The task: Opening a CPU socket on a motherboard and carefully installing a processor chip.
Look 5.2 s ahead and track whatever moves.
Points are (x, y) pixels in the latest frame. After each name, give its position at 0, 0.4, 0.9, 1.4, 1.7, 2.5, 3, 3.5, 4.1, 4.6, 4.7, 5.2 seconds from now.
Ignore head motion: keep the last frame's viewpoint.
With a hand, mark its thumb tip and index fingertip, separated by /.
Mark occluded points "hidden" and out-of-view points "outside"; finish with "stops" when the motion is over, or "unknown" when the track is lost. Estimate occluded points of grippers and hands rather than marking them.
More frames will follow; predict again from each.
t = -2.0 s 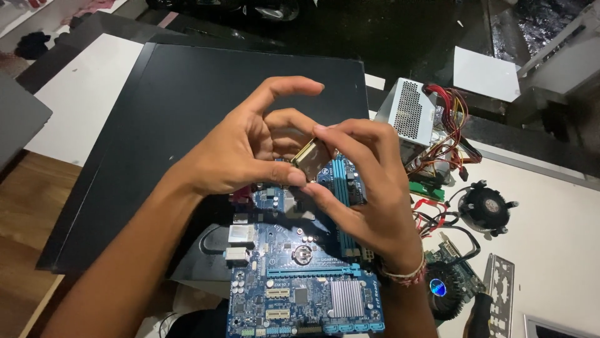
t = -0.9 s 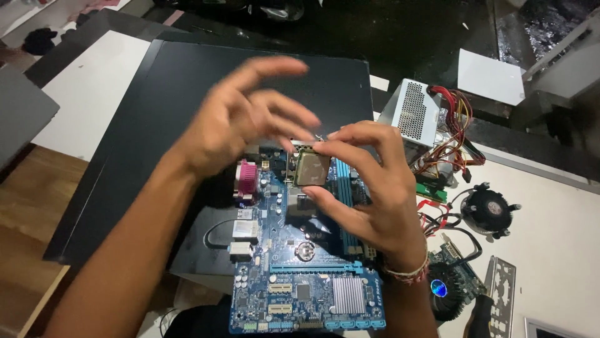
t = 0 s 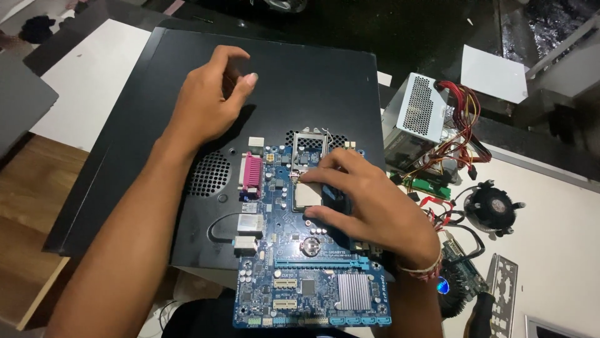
left hand: (252, 79)/(247, 61) (256, 85)/(249, 59) (267, 100)/(258, 60) (269, 103)/(258, 60) (272, 103)/(257, 56) (269, 93)/(250, 41) (266, 90)/(252, 42) (268, 94)/(256, 45) (271, 106)/(256, 47) (273, 104)/(268, 63) stops
right hand: (305, 213)/(296, 179) (303, 212)/(296, 181) (301, 213)/(298, 180) (302, 213)/(297, 185) (302, 212)/(294, 185) (302, 212)/(294, 193) (305, 209)/(295, 193) (306, 210)/(293, 188) (306, 208)/(297, 194) (305, 210)/(296, 195) (305, 209)/(295, 193) (309, 209)/(292, 191)

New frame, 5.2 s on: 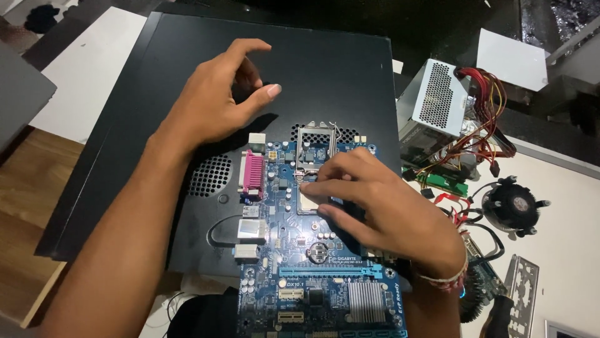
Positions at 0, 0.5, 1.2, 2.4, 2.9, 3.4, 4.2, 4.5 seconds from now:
left hand: (275, 93)/(269, 51) (274, 99)/(269, 53) (296, 106)/(299, 108) (302, 133)/(303, 130) (302, 133)/(301, 134) stops
right hand: (317, 214)/(299, 192) (317, 212)/(299, 194) (310, 208)/(301, 193) (360, 198)/(308, 198) (354, 194)/(313, 197) (342, 195)/(317, 199) (333, 205)/(311, 202) (337, 203)/(311, 201)

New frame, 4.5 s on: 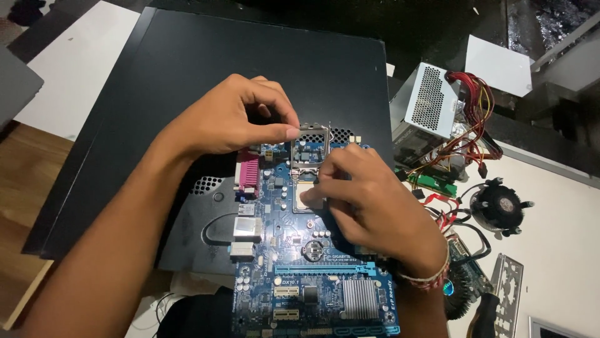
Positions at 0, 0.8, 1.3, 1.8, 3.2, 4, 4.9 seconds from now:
metal socket load plate: (309, 146) (313, 154) (312, 173) (310, 193) (306, 194) stops
thin metal socket lever: (329, 142) (329, 142) (329, 142) (329, 142) (330, 151) (326, 158) (324, 179)
left hand: (298, 136)/(295, 136) (299, 153)/(300, 146) (295, 180)/(295, 170) (294, 209)/(295, 190) (293, 216)/(299, 175) stops
right hand: (331, 202)/(306, 200) (337, 145)/(334, 126) (334, 176)/(333, 161) (336, 212)/(328, 205) (344, 151)/(339, 143) (334, 161)/(325, 146) (338, 197)/(326, 183)

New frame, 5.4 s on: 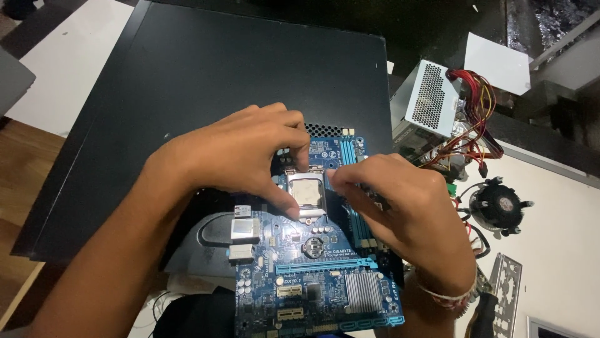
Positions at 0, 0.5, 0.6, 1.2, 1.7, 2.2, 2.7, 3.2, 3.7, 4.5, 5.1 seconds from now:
thin metal socket lever: (326, 177) (326, 183) (327, 186) (327, 194) (326, 189) (331, 172) (331, 179) (333, 185) (332, 186) stops
left hand: (293, 219)/(299, 176) (294, 219)/(298, 176) (294, 219)/(300, 176) (294, 218)/(299, 174) (294, 218)/(297, 175) (293, 220)/(296, 176) (313, 158)/(300, 140) (310, 165)/(303, 142) (310, 167)/(307, 142) (310, 166)/(308, 137) (310, 167)/(310, 136)
right hand: (337, 193)/(337, 181) (340, 199)/(331, 194) (339, 200)/(333, 193) (348, 213)/(333, 210) (351, 215)/(335, 197) (342, 191)/(338, 164) (366, 205)/(339, 181) (356, 211)/(337, 202) (349, 211)/(337, 212) (355, 208)/(342, 216) (353, 211)/(345, 224)

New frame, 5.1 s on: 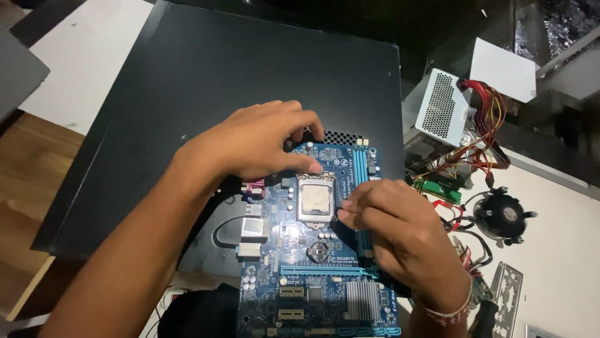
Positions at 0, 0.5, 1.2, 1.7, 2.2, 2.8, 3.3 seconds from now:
left hand: (319, 170)/(319, 140) (324, 171)/(320, 140) (319, 199)/(318, 139) (318, 198)/(318, 138) (319, 198)/(318, 140) (317, 198)/(318, 142) (314, 199)/(319, 142)
right hand: (360, 217)/(351, 229) (371, 207)/(352, 209) (382, 202)/(350, 194) (368, 212)/(348, 209) (368, 214)/(349, 216) (350, 226)/(345, 225) (354, 229)/(342, 221)

